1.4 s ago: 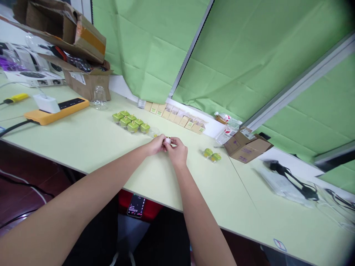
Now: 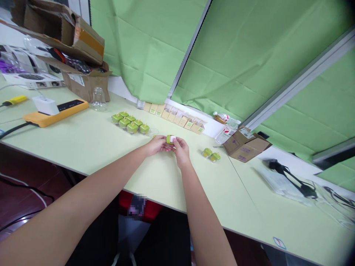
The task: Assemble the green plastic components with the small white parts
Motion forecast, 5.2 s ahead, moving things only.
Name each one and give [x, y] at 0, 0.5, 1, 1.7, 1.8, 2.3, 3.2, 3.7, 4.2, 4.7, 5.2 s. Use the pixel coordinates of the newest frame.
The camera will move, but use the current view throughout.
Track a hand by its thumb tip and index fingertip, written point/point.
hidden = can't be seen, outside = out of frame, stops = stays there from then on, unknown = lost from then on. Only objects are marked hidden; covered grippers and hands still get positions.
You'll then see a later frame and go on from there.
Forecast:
green plastic component: [169, 140] [170, 139] [171, 141] [171, 148] [172, 148] [174, 148] [173, 142] [172, 142] [170, 145] stops
small clear plastic cup: [154, 136] [154, 136] [154, 136] [154, 136] [154, 136] [159, 141] [167, 149] [169, 148] [168, 149] stops
left hand: [170, 141]/[171, 141] [170, 141]/[171, 139] [171, 140]/[170, 142] [171, 144]/[170, 146] [172, 144]/[171, 145] [162, 144]/[165, 137] [171, 155]/[170, 149] [173, 155]/[169, 146] stops
right hand: [174, 138]/[174, 139] [175, 140]/[177, 138] [176, 138]/[174, 138] [169, 144]/[170, 143] [170, 144]/[171, 144] [175, 144]/[176, 145] [179, 140]/[179, 142] [178, 140]/[178, 142] [173, 142]/[173, 144] stops

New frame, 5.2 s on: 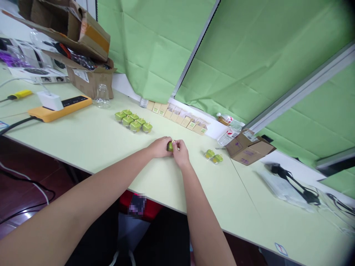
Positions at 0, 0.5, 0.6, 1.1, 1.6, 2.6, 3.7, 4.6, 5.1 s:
green plastic component: [170, 146] [170, 145] [170, 144] [173, 146] [187, 152] [213, 161] stops
small clear plastic cup: [169, 149] [169, 147] [168, 146] [172, 151] [186, 156] [213, 165] stops
green plastic component: [147, 126] [147, 126] [147, 126] [147, 126] [147, 126] hidden [178, 143] [184, 143] [182, 143]
small clear plastic cup: [146, 131] [146, 131] [146, 131] [146, 131] [146, 131] hidden [173, 147] [170, 146] [169, 145]
left hand: [174, 154]/[171, 146] [173, 150]/[174, 145] [173, 148]/[175, 145] [173, 147]/[177, 144] [171, 145]/[172, 147] [153, 133]/[158, 127] [174, 153]/[175, 146] [173, 151]/[173, 142] [173, 150]/[173, 142]
right hand: [174, 142]/[174, 145] [173, 143]/[172, 144] [173, 143]/[172, 143] [175, 143]/[173, 144] [213, 159]/[213, 157] [195, 146]/[193, 144] [183, 140]/[183, 143] [181, 142]/[184, 141] [177, 145]/[182, 141]

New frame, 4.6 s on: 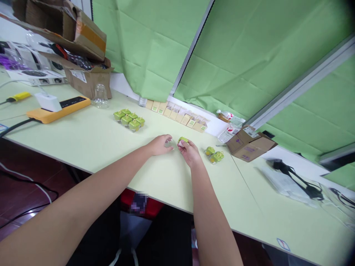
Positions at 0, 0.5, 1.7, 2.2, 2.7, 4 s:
green plastic component: [183, 141] [181, 141] [178, 141] [174, 143] [173, 143] [171, 143]
small clear plastic cup: [170, 144] [169, 143] hidden [164, 134] stops
left hand: [173, 149]/[173, 140] [172, 148]/[173, 140] [174, 142]/[175, 141] [173, 148]/[178, 141] [175, 149]/[179, 142] [176, 148]/[179, 148]
right hand: [180, 140]/[183, 139] [177, 143]/[181, 139] [175, 144]/[175, 143] [174, 144]/[173, 146] stops

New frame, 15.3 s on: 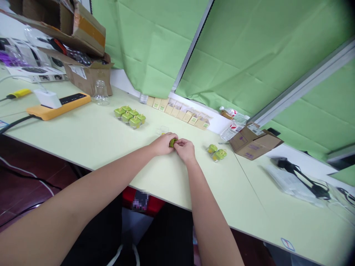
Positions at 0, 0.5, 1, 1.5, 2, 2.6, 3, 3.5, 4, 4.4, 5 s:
left hand: [172, 148]/[178, 142] [171, 147]/[180, 141] [172, 147]/[180, 141] [172, 146]/[180, 141] [172, 147]/[180, 141] [173, 147]/[179, 141] [173, 145]/[180, 139] [175, 145]/[181, 138] [175, 146]/[181, 138] [178, 146]/[182, 137] [175, 138]/[174, 140]
right hand: [176, 145]/[174, 144] [176, 143]/[174, 142] [176, 143]/[173, 143] [176, 144]/[174, 142] [176, 144]/[172, 142] [175, 143]/[174, 142] [175, 141]/[173, 142] [175, 141]/[177, 140] [175, 141]/[174, 141] [176, 142]/[176, 141] [177, 138]/[177, 137]

